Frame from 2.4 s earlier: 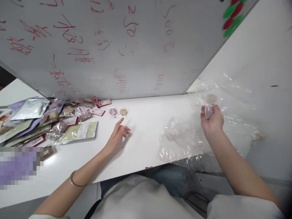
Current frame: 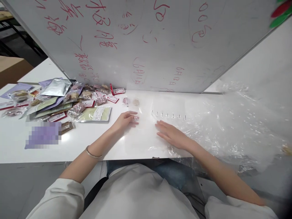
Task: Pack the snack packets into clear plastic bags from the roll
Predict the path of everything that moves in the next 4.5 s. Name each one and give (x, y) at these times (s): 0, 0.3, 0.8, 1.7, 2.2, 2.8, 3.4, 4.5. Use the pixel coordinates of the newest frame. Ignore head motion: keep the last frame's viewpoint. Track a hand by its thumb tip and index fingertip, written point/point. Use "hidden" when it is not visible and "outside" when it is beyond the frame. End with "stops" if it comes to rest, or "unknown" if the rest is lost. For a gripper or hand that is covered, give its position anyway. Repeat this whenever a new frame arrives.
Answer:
round pink snack packet: (126, 101) (126, 101) (128, 105) (132, 115) (144, 122) (144, 124) (142, 125) (144, 124)
round yellow snack packet: (136, 102) (136, 102) (135, 103) (135, 100) (144, 107) (148, 115) (146, 117) hidden
clear plastic bag: (150, 128) (151, 127) (161, 117) (149, 120) (150, 120) (150, 124) (146, 130) (147, 126)
left hand: (136, 117)/(137, 115) (133, 121)/(135, 120) (133, 104)/(135, 102) (140, 99)/(135, 97) (149, 101)/(149, 104) (144, 128)/(150, 120) (126, 117)/(129, 117) (129, 134)/(132, 133)
right hand: (157, 135)/(153, 127) (157, 114)/(162, 110) (161, 102)/(162, 103) (161, 102)/(161, 103) (160, 103)/(160, 104) (157, 105)/(155, 103) (157, 110)/(159, 109) (145, 127)/(141, 115)

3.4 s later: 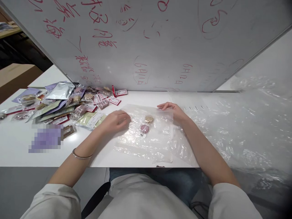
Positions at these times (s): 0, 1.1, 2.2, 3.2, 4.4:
round yellow snack packet: (149, 120) hidden (156, 133) (152, 132) (155, 123)
clear plastic bag: (151, 133) (151, 128) (151, 130) (147, 126) (146, 122)
left hand: (128, 121)/(131, 120) (131, 139)/(134, 137) (140, 141)/(146, 134) (142, 141)/(146, 135) (134, 120)/(136, 118)
right hand: (162, 112)/(164, 111) (148, 131)/(144, 118) (155, 142)/(153, 132) (154, 129)/(152, 126) (153, 123)/(154, 118)

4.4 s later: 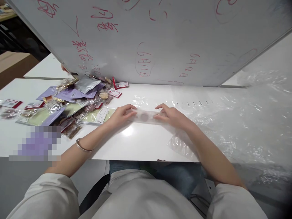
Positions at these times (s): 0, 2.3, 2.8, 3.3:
round pink snack packet: (144, 117) (179, 89) hidden hidden
clear plastic bag: (148, 116) (185, 92) hidden hidden
left hand: (136, 113)/(138, 111) (156, 104)/(157, 105) (151, 103)/(150, 107) (153, 108)/(154, 111)
right hand: (155, 116)/(156, 112) (191, 87)/(188, 87) unknown

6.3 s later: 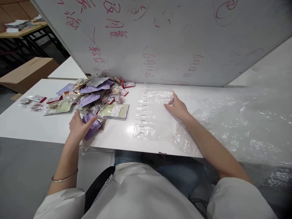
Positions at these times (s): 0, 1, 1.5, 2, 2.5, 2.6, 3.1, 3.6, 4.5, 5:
purple snack packet: (91, 126) (142, 119) (157, 124) (154, 122) (153, 126) (153, 125) (154, 123) (157, 122) (155, 120) (155, 116)
left hand: (99, 119)/(77, 111) (140, 116)/(138, 119) (151, 131)/(155, 118) (151, 124)/(151, 126) (145, 134)/(150, 124) (147, 132)/(150, 124) (148, 134)/(153, 133) (147, 127)/(154, 128) (152, 119)/(152, 114) (144, 118)/(152, 115)
right hand: (165, 105)/(173, 92) (162, 107)/(159, 105) (160, 117)/(167, 116) (160, 127)/(152, 125) (156, 140)/(150, 124) (156, 136)/(151, 124) (156, 129)/(151, 126) (154, 127)/(150, 122) (155, 115)/(164, 118) (161, 128)/(153, 113)

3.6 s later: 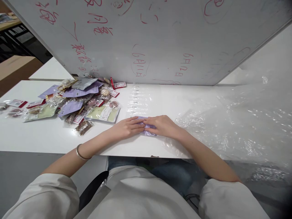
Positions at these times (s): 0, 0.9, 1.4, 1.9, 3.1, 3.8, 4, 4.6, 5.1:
clear plastic bag with black dashes: (146, 110) (145, 115) (146, 113) (148, 115) (152, 111) (239, 74) (235, 80) stops
purple snack packet: (147, 126) (146, 124) (146, 121) (148, 116) (152, 110) (239, 74) (235, 80) stops
large crinkled clear plastic bag: (192, 128) (192, 128) (192, 128) (192, 128) (192, 128) (192, 128) (204, 121) (169, 104) (127, 99)
left hand: (138, 130)/(146, 131) (143, 122)/(144, 116) (134, 121)/(143, 118) (139, 114)/(140, 107) (142, 117)/(142, 103) (138, 111)/(141, 100) (141, 115)/(145, 104) (146, 125)/(150, 106) (132, 109)/(138, 106)
right hand: (146, 130)/(142, 125) (147, 117)/(156, 119) (152, 131)/(144, 115) (156, 116)/(160, 116) (164, 110)/(159, 108) (238, 76)/(235, 79) (202, 97)/(207, 98) (163, 75)/(165, 80) (154, 70)/(149, 64)

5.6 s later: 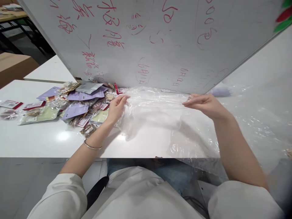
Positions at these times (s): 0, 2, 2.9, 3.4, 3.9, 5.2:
large crinkled clear plastic bag: (153, 113) (157, 119) (172, 131) stops
purple and green snack packets: (88, 92) (88, 92) (90, 90) (151, 111) (154, 118) (163, 126)
left hand: (129, 97)/(131, 98) (130, 99)/(131, 96) (95, 90)/(93, 91) (143, 102)/(139, 112) (154, 117)/(149, 113) (158, 132)/(162, 131)
right hand: (184, 105)/(184, 104) (190, 94)/(192, 90) (151, 124)/(152, 112) (168, 108)/(162, 99) (163, 111)/(155, 115) (171, 146)/(163, 140)

